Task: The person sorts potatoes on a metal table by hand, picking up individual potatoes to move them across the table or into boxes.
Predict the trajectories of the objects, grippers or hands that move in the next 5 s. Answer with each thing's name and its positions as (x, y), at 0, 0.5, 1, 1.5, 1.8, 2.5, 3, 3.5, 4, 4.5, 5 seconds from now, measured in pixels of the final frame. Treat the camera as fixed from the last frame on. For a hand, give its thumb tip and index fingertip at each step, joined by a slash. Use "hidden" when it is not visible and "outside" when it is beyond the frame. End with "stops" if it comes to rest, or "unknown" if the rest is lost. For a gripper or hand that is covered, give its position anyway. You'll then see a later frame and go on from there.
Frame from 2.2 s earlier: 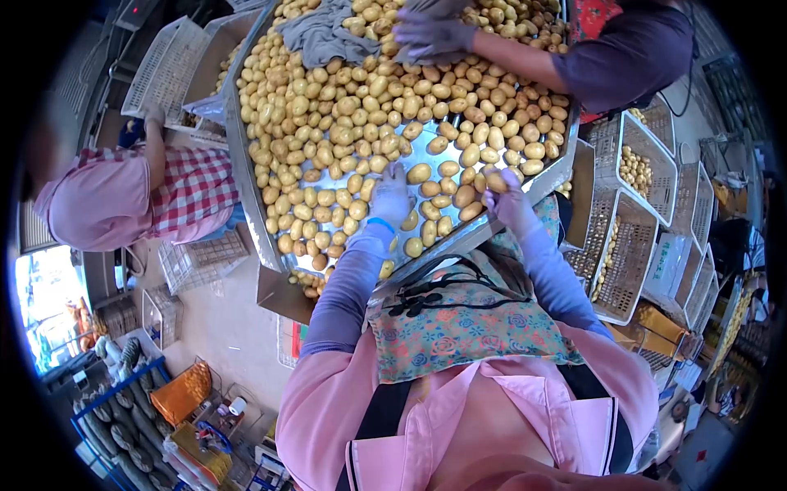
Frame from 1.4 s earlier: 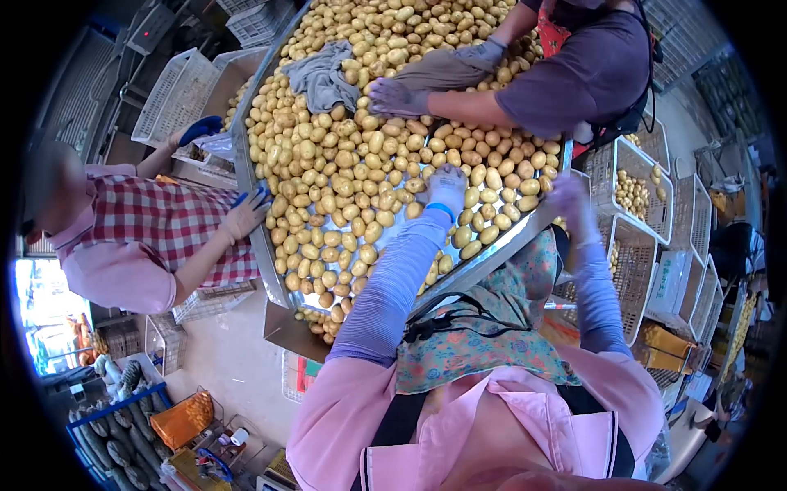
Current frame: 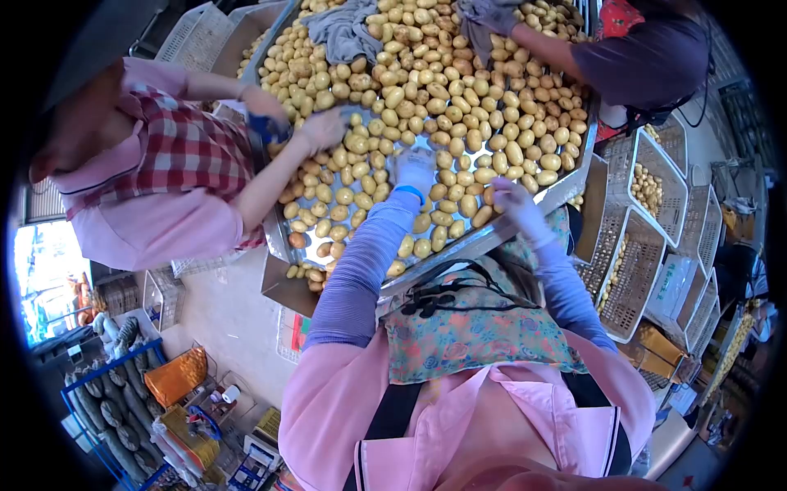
round yellow potato: hidden hidden hidden hidden hidden hidden hidden (533, 257) (544, 231) (535, 250) (543, 273)
oval yellow potato: hidden hidden hidden hidden hidden hidden hidden hidden (546, 210) (542, 229) (557, 260)
left hand: (428, 163)/(427, 147) (506, 215)/(501, 181) (508, 204)/(513, 175) (378, 221)/(356, 199) (405, 247)/(391, 219) (378, 204)/(370, 185) (409, 204)/(396, 181) (455, 145)/(459, 129) (494, 127)/(489, 115) (468, 117)/(474, 105) (545, 246)/(557, 220)
right hand: (501, 193)/(499, 178) (599, 203)/(578, 184) (550, 220)/(531, 212) (603, 237)/(603, 224) (448, 195)/(436, 182) (538, 240)/(530, 225) (485, 241)/(473, 231) (538, 231)/(534, 220) (558, 202)/(538, 196) (559, 222)/(539, 217) (575, 261)/(562, 247)

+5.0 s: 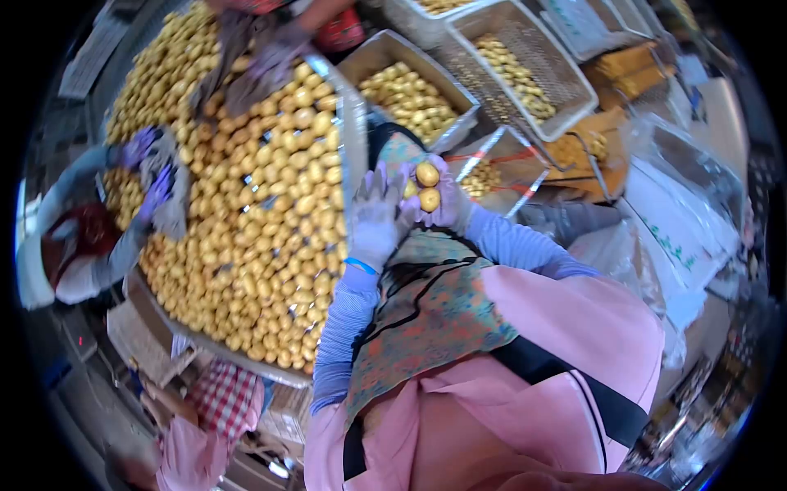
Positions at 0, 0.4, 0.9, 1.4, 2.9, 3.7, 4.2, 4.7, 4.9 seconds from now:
round yellow potato: (429, 199) (612, 166) hidden hidden hidden hidden hidden hidden hidden
oval yellow potato: (427, 174) (619, 159) hidden hidden hidden hidden hidden hidden hidden
small yellow potato: (409, 188) (611, 149) hidden hidden hidden hidden hidden hidden hidden
left hand: (393, 190)/(373, 161) (349, 268)/(329, 251) (348, 286)/(322, 280) (307, 288)/(282, 300) (343, 321)/(320, 309) (312, 319)/(289, 325) (310, 268)/(283, 272) (311, 305)/(284, 312) (325, 264)/(297, 267)
right hand: (442, 151)/(416, 160) (623, 153)/(604, 144) (373, 196)/(352, 185) (350, 283)/(334, 276) (508, 156)/(500, 149) (351, 302)/(332, 304) (285, 236)/(268, 239) outside (350, 12)/outside

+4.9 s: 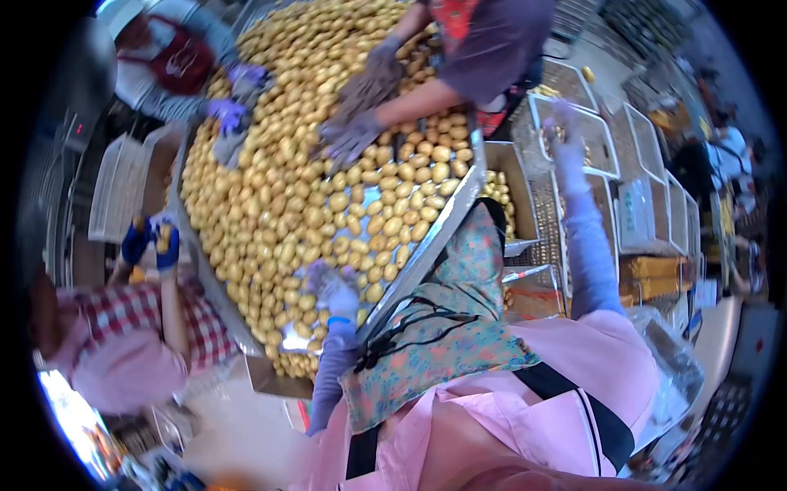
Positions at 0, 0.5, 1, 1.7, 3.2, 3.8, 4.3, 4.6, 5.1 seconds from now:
white cardboard box with plastic liner: hidden hidden hidden hidden (528, 463) (547, 463) (542, 446) (459, 480) (402, 460)
left hand: (358, 263)/(334, 247) (298, 304)/(272, 297) (343, 318)/(334, 297) (363, 271)/(345, 249) (467, 416)/(465, 419) (544, 484)/(562, 484) (508, 445)/(519, 438) (465, 455)/(473, 455) (434, 432)/(436, 433)
right hand: (555, 124)/(561, 107) (363, 306)/(349, 297) (349, 222)/(341, 217) (502, 237)/(495, 229) (325, 351)/(296, 354) (323, 364)/(302, 368) (322, 352)/(304, 354) (316, 349)/(308, 351) (318, 346)/(311, 348)

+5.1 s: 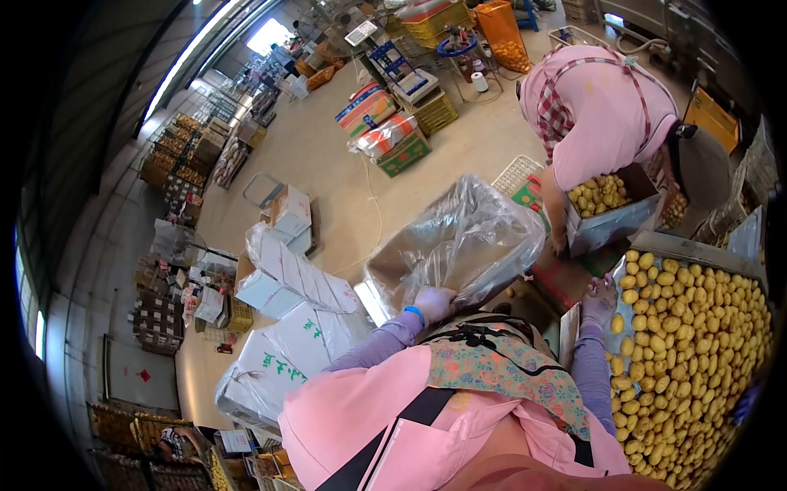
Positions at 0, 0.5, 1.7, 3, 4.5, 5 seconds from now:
white cardboard box with plastic liner: (455, 249) (489, 244) (574, 245) (625, 268) stops
oval yellow potato: hidden hidden hidden hidden (592, 475) outside
left hand: (456, 302)/(452, 300) (486, 295)/(485, 289) (541, 236)/(526, 234) (594, 366)/(611, 376) (626, 344)/(650, 341) (620, 355)/(645, 355)
right hand: (592, 286)/(595, 278) (592, 287)/(596, 279) (574, 390)/(583, 390) (577, 388)/(581, 392) (593, 467)/(601, 475) outside

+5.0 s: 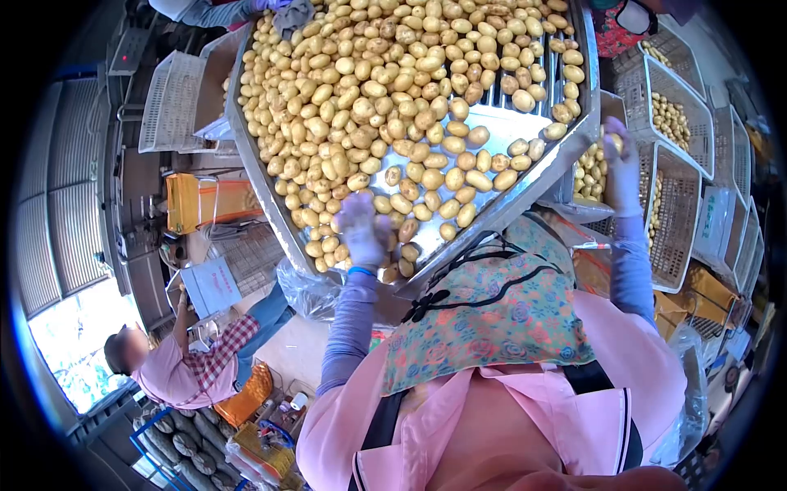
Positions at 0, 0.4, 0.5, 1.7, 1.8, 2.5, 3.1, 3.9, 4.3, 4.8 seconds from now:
left hand: (396, 216)/(374, 190) (453, 207)/(430, 177) (446, 222)/(428, 191) (396, 216)/(375, 193) (396, 209)/(375, 188) (403, 210)/(372, 191) (411, 200)/(391, 178) (418, 171)/(386, 158) (402, 243)/(384, 218) (416, 213)/(397, 189)
right hand: (594, 136)/(601, 120) (432, 135)/(418, 114) (427, 141)/(413, 123) (627, 136)/(629, 126) (570, 145)/(579, 127) (453, 193)/(428, 170) (442, 166)/(428, 134) (452, 130)/(448, 98) (455, 213)/(433, 184) (428, 149)/(418, 138)

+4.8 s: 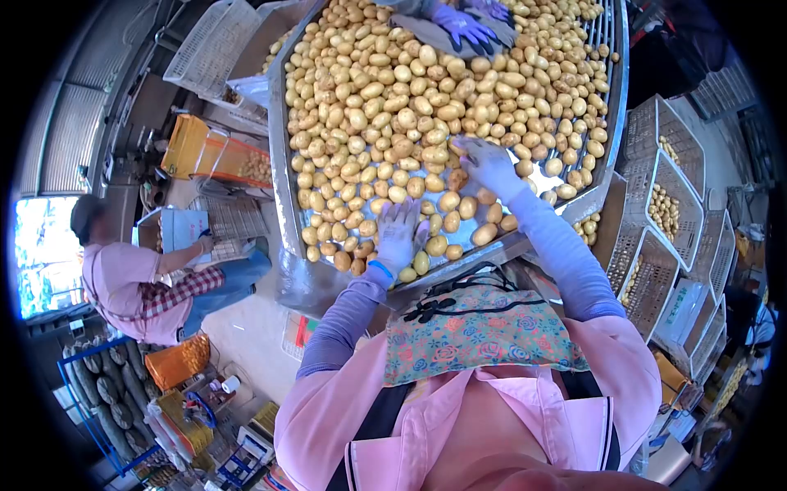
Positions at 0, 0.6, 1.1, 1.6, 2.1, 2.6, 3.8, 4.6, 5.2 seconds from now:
left hand: (425, 226)/(416, 198) (421, 143)/(425, 123) (430, 135)/(425, 131) (432, 157)/(426, 133) (499, 228)/(496, 194) (436, 207)/(411, 180) (435, 236)/(424, 203) (386, 202)/(359, 184) (383, 237)/(362, 215)
right hand: (459, 172)/(452, 158) (467, 200)/(458, 183) (486, 215)/(484, 194) (477, 222)/(472, 203) (524, 210)/(508, 198) (597, 195)/(608, 174) (499, 195)/(497, 168) (627, 183)/(637, 175) (430, 240)/(416, 223)

